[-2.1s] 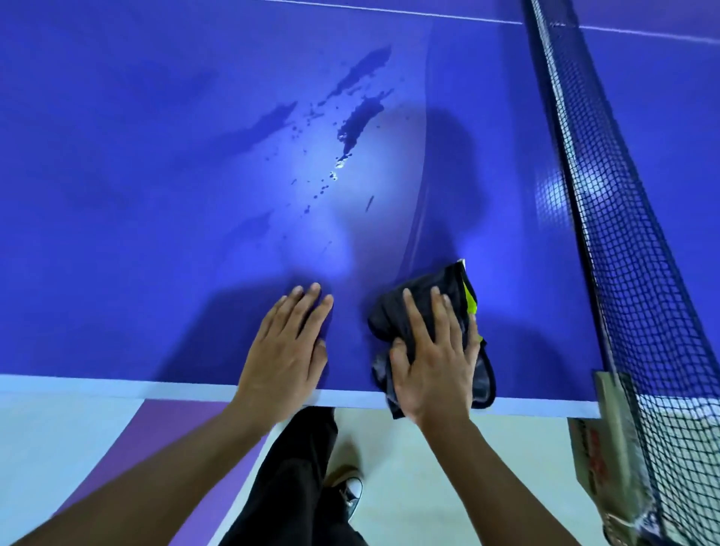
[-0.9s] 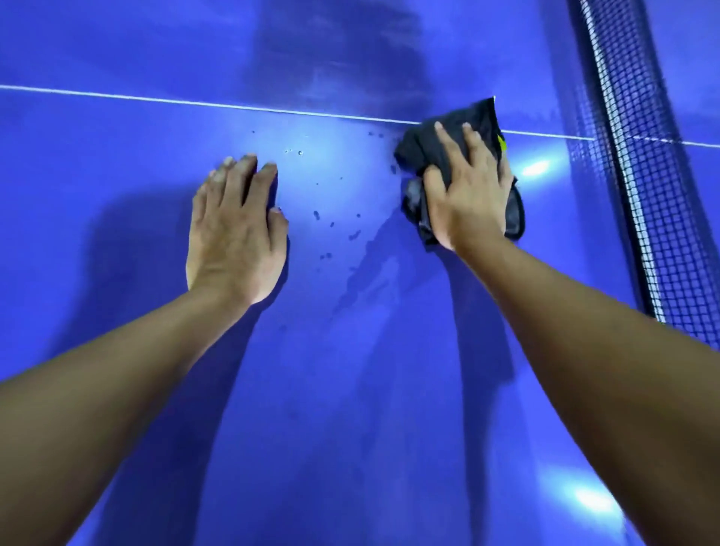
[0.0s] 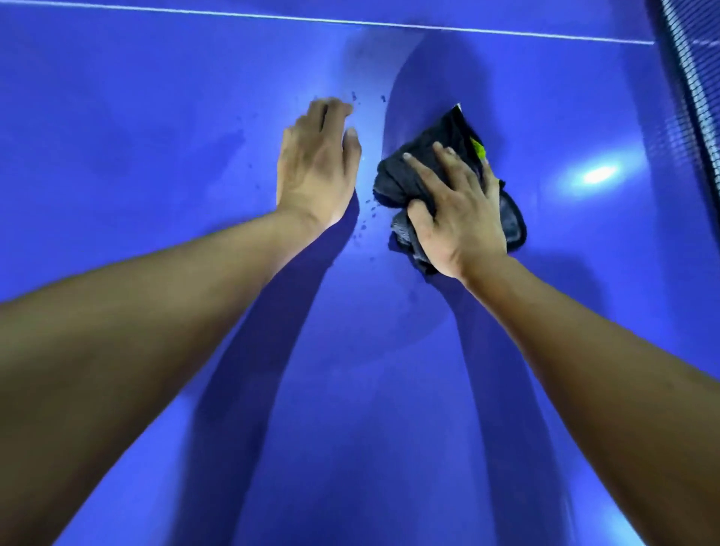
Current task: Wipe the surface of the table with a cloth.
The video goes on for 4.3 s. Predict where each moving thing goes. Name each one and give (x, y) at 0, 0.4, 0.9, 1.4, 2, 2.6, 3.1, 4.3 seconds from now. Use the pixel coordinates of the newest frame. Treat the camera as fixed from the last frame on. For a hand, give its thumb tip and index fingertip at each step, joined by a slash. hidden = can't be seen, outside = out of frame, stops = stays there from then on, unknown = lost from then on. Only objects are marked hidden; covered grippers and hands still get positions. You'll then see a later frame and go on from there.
dark grey cloth with yellow-green underside: (448, 194) (443, 398) outside (348, 322) (390, 61) (338, 98) (283, 277) (200, 276)
left hand: (344, 134)/(344, 121) (276, 419)/(279, 381) (272, 496)/(272, 452) (247, 254)/(258, 247) (265, 149)/(277, 131) (243, 142)/(268, 124) (138, 388)/(160, 343) (67, 212)/(73, 183)
right hand: (418, 200)/(410, 159) (401, 414)/(403, 348) outside/(355, 521) (308, 324)/(313, 270) (362, 53)/(371, 23) (312, 99)/(305, 66) (244, 289)/(242, 242) (170, 278)/(170, 229)

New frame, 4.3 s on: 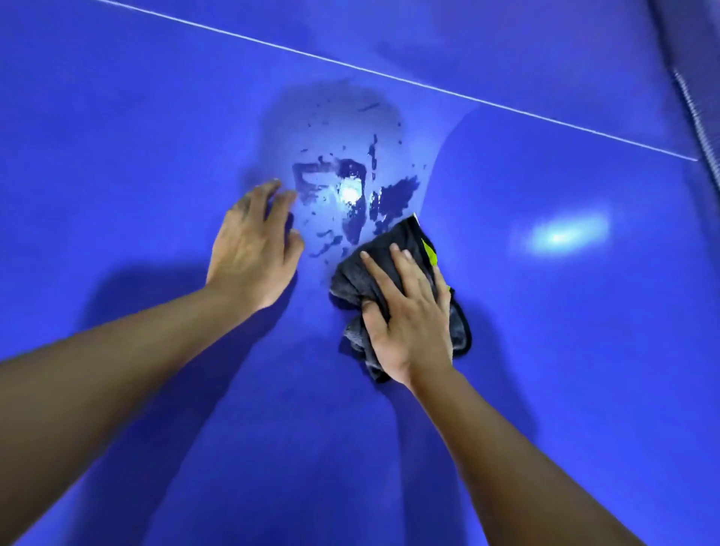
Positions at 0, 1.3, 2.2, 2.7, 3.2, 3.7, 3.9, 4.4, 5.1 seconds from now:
dark grey cloth with yellow-green underside: (399, 302) (340, 175) outside (264, 506) (361, 326) (479, 212) (464, 160) (598, 159) (655, 187)
left hand: (287, 231)/(279, 204) (259, 181)/(262, 151) outside outside/(149, 528) (266, 436)/(270, 392) (451, 314)/(438, 287) (485, 272)/(469, 249) (575, 250)/(558, 224) (543, 239)/(522, 215)
right hand: (373, 301)/(370, 257) (309, 168)/(319, 136) outside/(213, 532) (212, 507)/(232, 433) (332, 322)/(335, 273) (463, 201)/(459, 169) (449, 149)/(444, 122) (590, 146)/(590, 124) (646, 168)/(658, 153)

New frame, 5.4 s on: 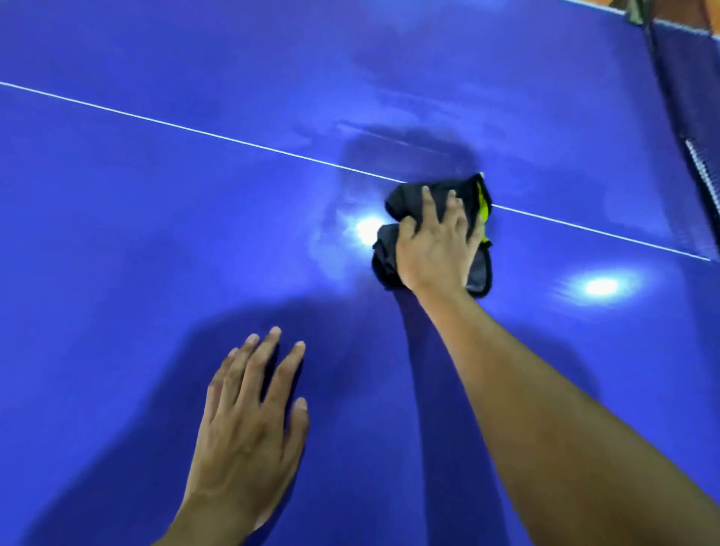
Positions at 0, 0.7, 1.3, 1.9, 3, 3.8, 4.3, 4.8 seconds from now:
dark grey cloth with yellow-green underside: (436, 236) (418, 251) outside (444, 334) outside outside (167, 538) outside
left hand: (296, 398)/(293, 349) (348, 428)/(344, 378) (508, 490)/(502, 435) outside/(267, 488) outside outside outside outside
right hand: (413, 219)/(432, 192) (393, 242)/(404, 206) (711, 356)/outside (413, 320)/(438, 282) outside outside/(664, 486) outside/(128, 477) outside/(367, 533)

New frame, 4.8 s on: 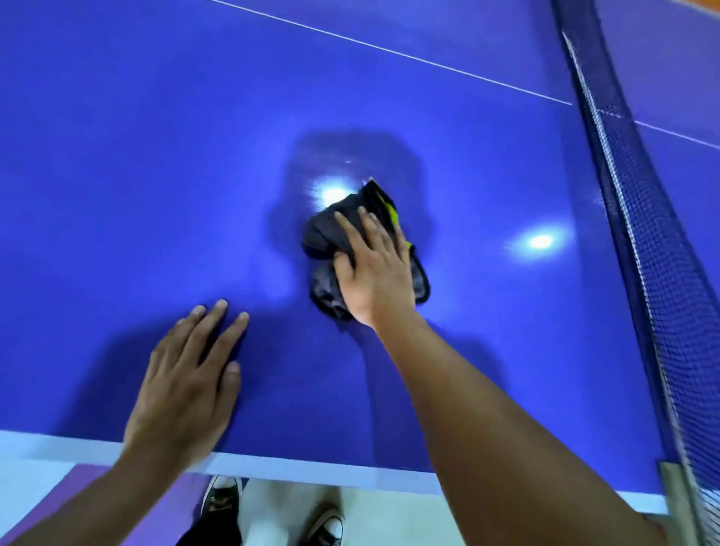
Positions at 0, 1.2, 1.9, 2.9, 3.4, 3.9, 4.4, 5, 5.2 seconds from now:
dark grey cloth with yellow-green underside: (366, 253) (386, 375) (604, 443) (156, 329) (244, 411) outside (60, 183) (186, 18) (189, 12)
left hand: (230, 362)/(236, 319) (227, 362)/(231, 319) (227, 364)/(233, 318) outside outside outside outside (19, 66)/(37, 45) (21, 68)/(39, 49)
right hand: (341, 255)/(341, 217) (362, 375)/(377, 327) (599, 427)/(618, 398) (123, 324)/(159, 279) (218, 397)/(264, 354) outside (40, 178)/(65, 138) outside outside

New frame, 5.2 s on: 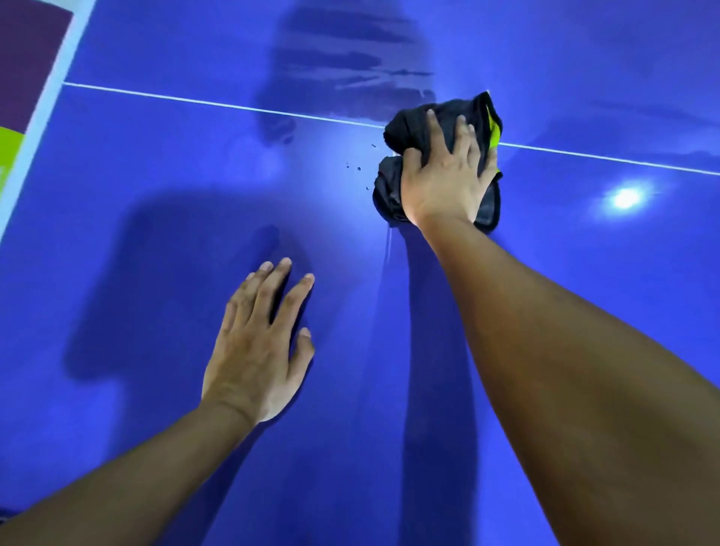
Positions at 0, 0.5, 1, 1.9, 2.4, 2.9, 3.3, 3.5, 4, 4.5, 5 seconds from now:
dark grey cloth with yellow-green underside: (440, 164) (382, 316) outside outside outside outside outside outside (45, 394) (21, 385) (284, 358)
left hand: (300, 327)/(299, 278) (287, 328)/(296, 291) outside outside outside outside outside outside outside outside outside
right hand: (419, 152)/(436, 115) (354, 316)/(366, 267) outside/(318, 502) outside outside outside/(159, 519) outside outside/(174, 525) (5, 416)/outside outside (250, 339)/(283, 295)

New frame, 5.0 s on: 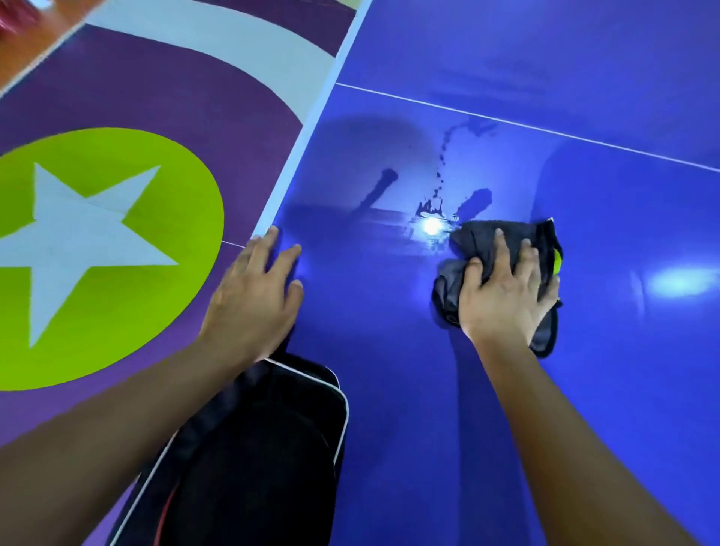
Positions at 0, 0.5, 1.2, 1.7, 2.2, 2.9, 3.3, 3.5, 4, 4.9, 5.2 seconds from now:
dark grey cloth with yellow-green underside: (501, 284) (307, 194) (533, 208) (378, 150) (573, 173) (346, 115) (344, 149) (353, 115) (280, 248) (476, 146) (363, 133)
left hand: (295, 283)/(292, 254) (274, 288)/(284, 258) (341, 222)/(339, 199) (341, 229)/(337, 203) (344, 229)/(339, 199) (342, 229)/(341, 199) (317, 229)/(321, 208) (243, 269)/(260, 247) (219, 277)/(224, 253) (288, 245)/(292, 230) (288, 246)/(292, 229)
right hand: (479, 263)/(504, 235) (277, 192)/(281, 160) (519, 188)/(541, 168) (357, 147)/(358, 124) (558, 155)/(577, 141) (323, 110)/(321, 91) (324, 149)/(316, 129) (330, 112)/(331, 90) (256, 263)/(242, 227) (459, 130)/(476, 114) (344, 130)/(356, 105)

